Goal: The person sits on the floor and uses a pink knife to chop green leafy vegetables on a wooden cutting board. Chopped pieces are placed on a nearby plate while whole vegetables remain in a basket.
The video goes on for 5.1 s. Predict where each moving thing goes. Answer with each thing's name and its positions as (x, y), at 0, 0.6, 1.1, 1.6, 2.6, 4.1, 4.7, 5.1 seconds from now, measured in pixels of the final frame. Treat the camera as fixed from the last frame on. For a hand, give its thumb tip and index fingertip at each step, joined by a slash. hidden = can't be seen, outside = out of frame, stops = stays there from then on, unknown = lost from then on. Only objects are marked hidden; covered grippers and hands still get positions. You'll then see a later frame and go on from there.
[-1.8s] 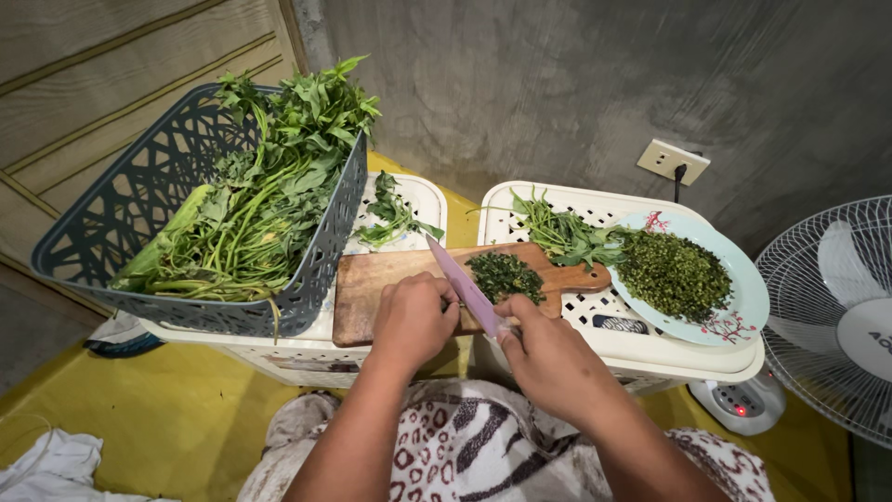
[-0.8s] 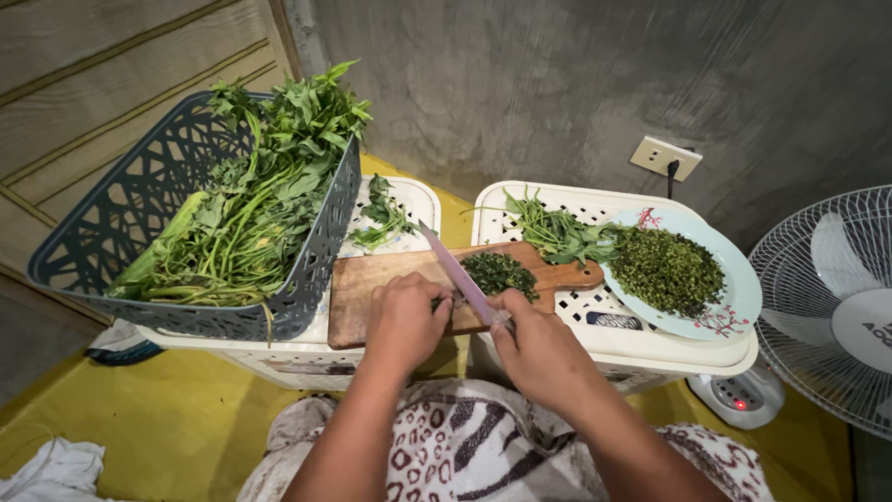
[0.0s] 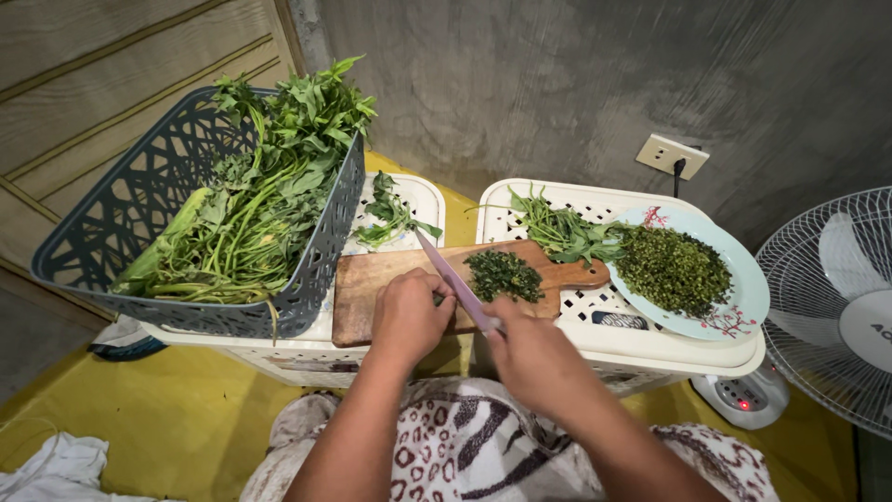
right hand: (489, 332)/(488, 313) (505, 331)/(504, 311) (502, 337)/(498, 315) (480, 333)/(482, 312) (500, 327)/(499, 310) (501, 332)/(505, 319) (482, 319)/(483, 302) (484, 331)/(489, 317)

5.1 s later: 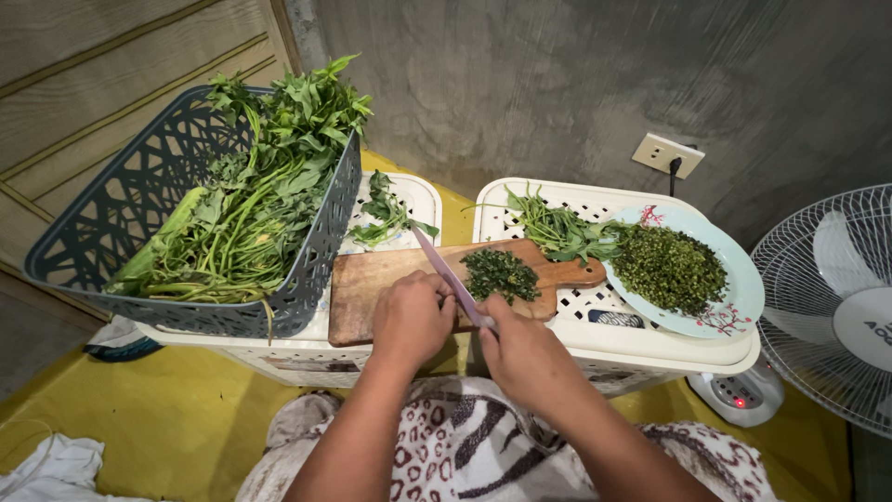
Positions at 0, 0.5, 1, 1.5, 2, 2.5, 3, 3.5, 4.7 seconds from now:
pink kitchen knife: (452, 279) (465, 276) (464, 290) (447, 267) (471, 275) (464, 289) (447, 264) (469, 275) (451, 270)
right hand: (483, 330)/(487, 317) (496, 321)/(498, 305) (501, 335)/(499, 316) (472, 313)/(474, 294) (499, 317)/(501, 304) (497, 329)/(496, 308) (471, 309)/(474, 291) (498, 317)/(501, 300) (480, 314)/(483, 296)

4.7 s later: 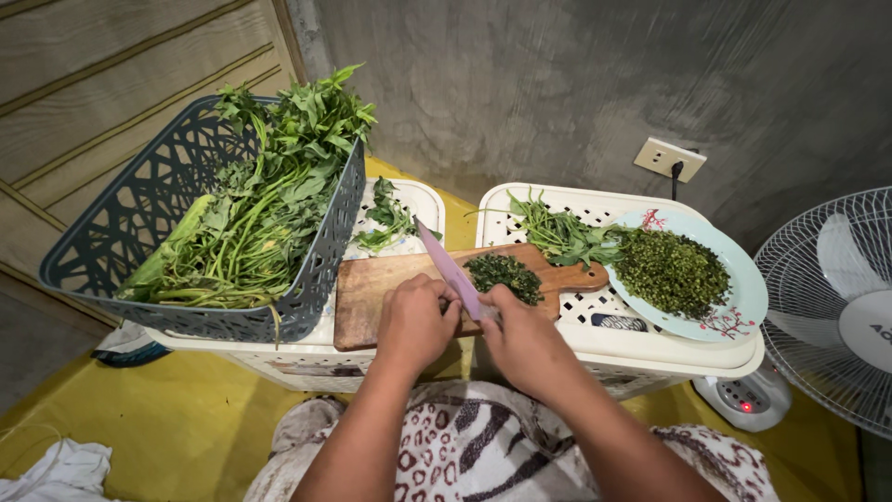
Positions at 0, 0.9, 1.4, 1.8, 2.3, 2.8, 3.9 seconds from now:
pink kitchen knife: (454, 276) (468, 291) (450, 271) (469, 283) (465, 293) (451, 274) (466, 290)
right hand: (484, 320)/(486, 302) (500, 329)/(499, 312) (473, 316)/(475, 299) (498, 324)/(500, 306) (501, 334)/(499, 317) (478, 318)/(479, 300) (500, 332)/(499, 315)

